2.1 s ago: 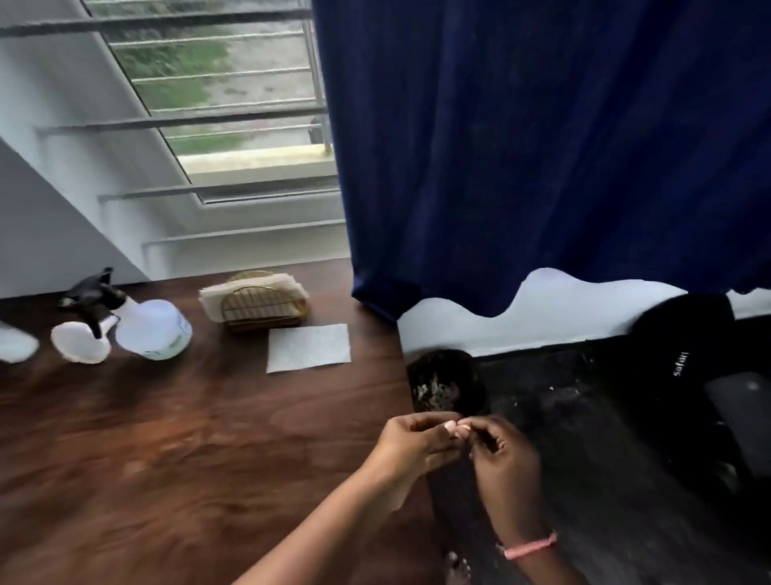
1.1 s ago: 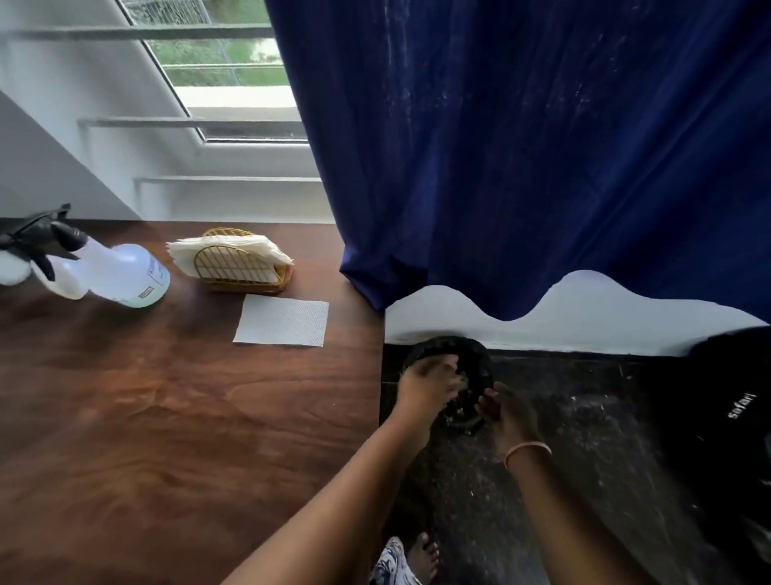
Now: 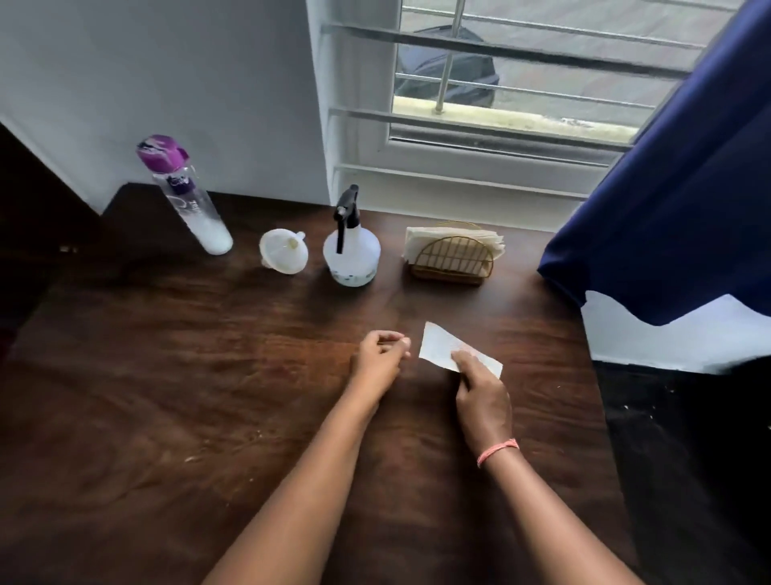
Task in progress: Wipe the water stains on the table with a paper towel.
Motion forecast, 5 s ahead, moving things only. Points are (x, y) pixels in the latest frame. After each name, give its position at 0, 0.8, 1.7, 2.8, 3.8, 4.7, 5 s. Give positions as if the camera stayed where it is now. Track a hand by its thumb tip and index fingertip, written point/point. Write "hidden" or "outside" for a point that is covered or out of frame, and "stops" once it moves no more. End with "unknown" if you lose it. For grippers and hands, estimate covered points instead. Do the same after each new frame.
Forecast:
white paper towel: (458, 351) (375, 435) (128, 513) (361, 429) (421, 360) (444, 401) (485, 446)
left hand: (404, 341)/(402, 339) (139, 398)/(146, 391) (110, 382)/(155, 376) (168, 337)/(212, 338) (261, 339)/(265, 314) stops
right hand: (465, 377)/(452, 354) (364, 486)/(364, 429) (72, 582)/(103, 509) (302, 438)/(358, 424) (376, 365)/(415, 343) (393, 408)/(439, 388) (435, 447)/(479, 437)

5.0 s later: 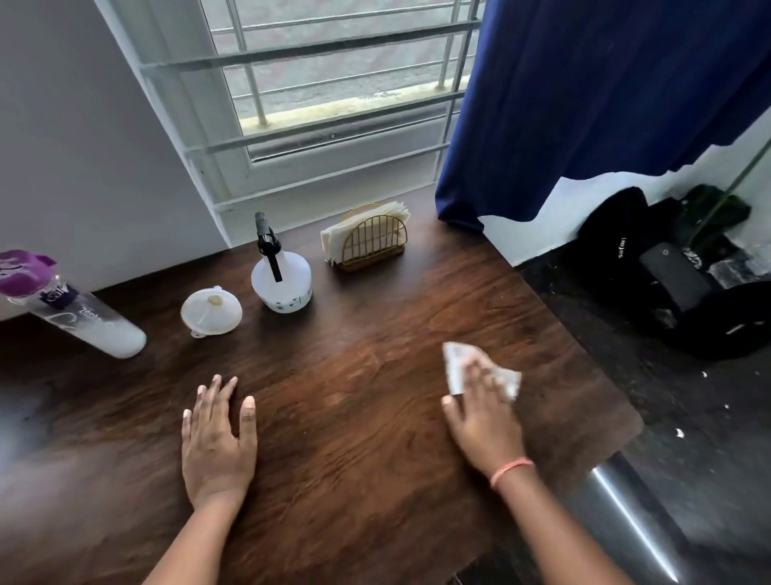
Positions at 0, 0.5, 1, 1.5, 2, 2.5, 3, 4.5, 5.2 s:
white paper towel: (479, 372) (326, 444) (344, 397) (405, 382) (210, 436) (66, 470) (24, 481) outside (289, 531)
left hand: (248, 402)/(232, 381) (242, 402)/(235, 384) (171, 436)/(181, 423) (127, 441)/(136, 426) (47, 468)/(64, 450) outside outside outside (276, 423)/(274, 415)
right hand: (448, 395)/(471, 368) (299, 493)/(314, 429) (300, 435)/(341, 393) (367, 400)/(406, 373) (187, 488)/(213, 426) (47, 531)/(59, 466) (19, 534)/(16, 480) outside outside/(274, 536)

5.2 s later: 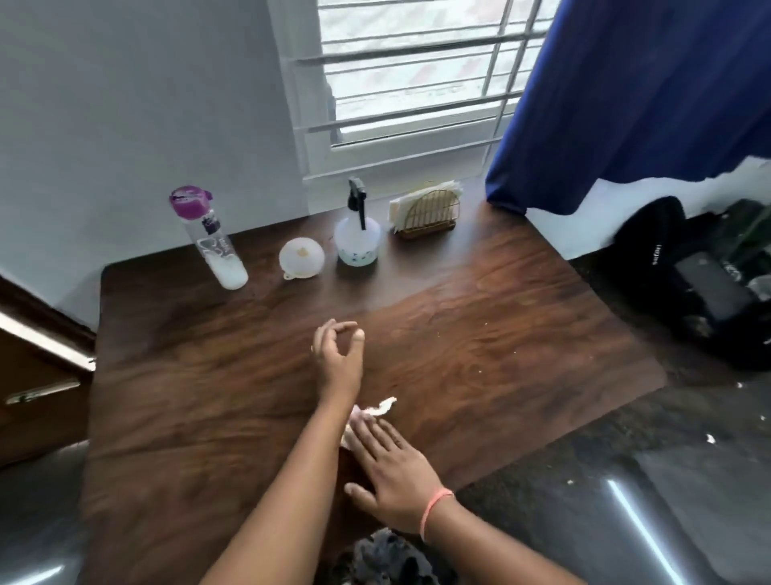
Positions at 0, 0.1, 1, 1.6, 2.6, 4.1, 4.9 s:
white paper towel: (365, 420) (420, 387) (562, 319) (591, 335) (522, 349) (589, 332) (571, 368)
left hand: (359, 335)/(357, 330) (380, 342)/(377, 335) (375, 337)/(377, 327) (425, 334)/(427, 324) (529, 358)/(526, 349) (586, 331)/(584, 329) (544, 320)/(552, 315)
right hand: (348, 482)/(353, 423) (414, 442)/(422, 393) (516, 330)/(550, 321) (564, 353)/(573, 342) (534, 370)/(526, 348) (589, 335)/(586, 325) (579, 379)/(580, 385)

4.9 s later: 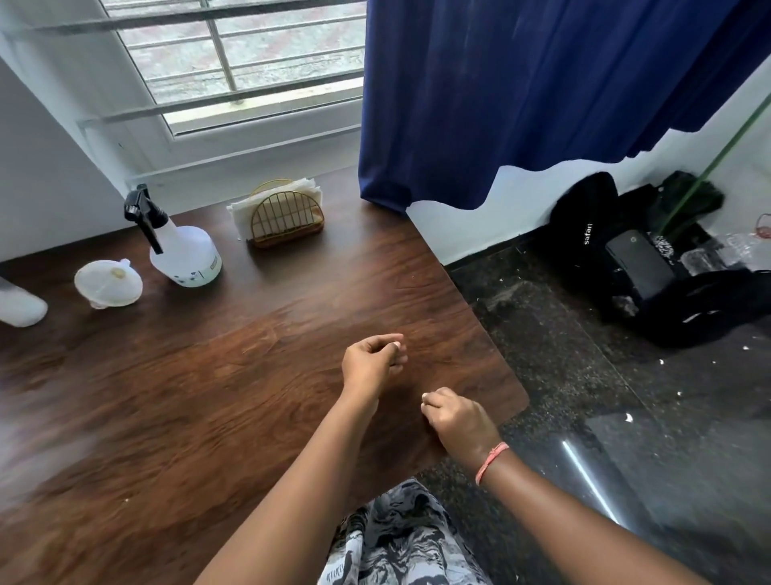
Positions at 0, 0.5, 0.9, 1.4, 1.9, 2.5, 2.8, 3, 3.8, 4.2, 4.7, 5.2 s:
white paper towel: (425, 399) (441, 306) (442, 341) (444, 391) (339, 405) (189, 424) (113, 489) (166, 463) (336, 380) (418, 397) (438, 417) (463, 344)
left hand: (392, 347)/(403, 341) (378, 322)/(383, 313) (366, 325)/(376, 303) (368, 320)/(378, 305) (367, 314)/(376, 303) (90, 472)/(93, 455) outside outside (143, 417)/(154, 400) (280, 376)/(292, 364) (358, 367)/(370, 354) (385, 311)/(397, 300)
right hand: (431, 412)/(432, 419) (438, 307)/(436, 296) (417, 284)/(404, 281) (450, 399)/(429, 371) (441, 402)/(431, 404) (186, 421)/(181, 411) (126, 486)/(108, 485) (125, 529)/(118, 525) (357, 385)/(338, 384) (440, 413)/(415, 398) (450, 428)/(441, 418) (469, 342)/(465, 341)

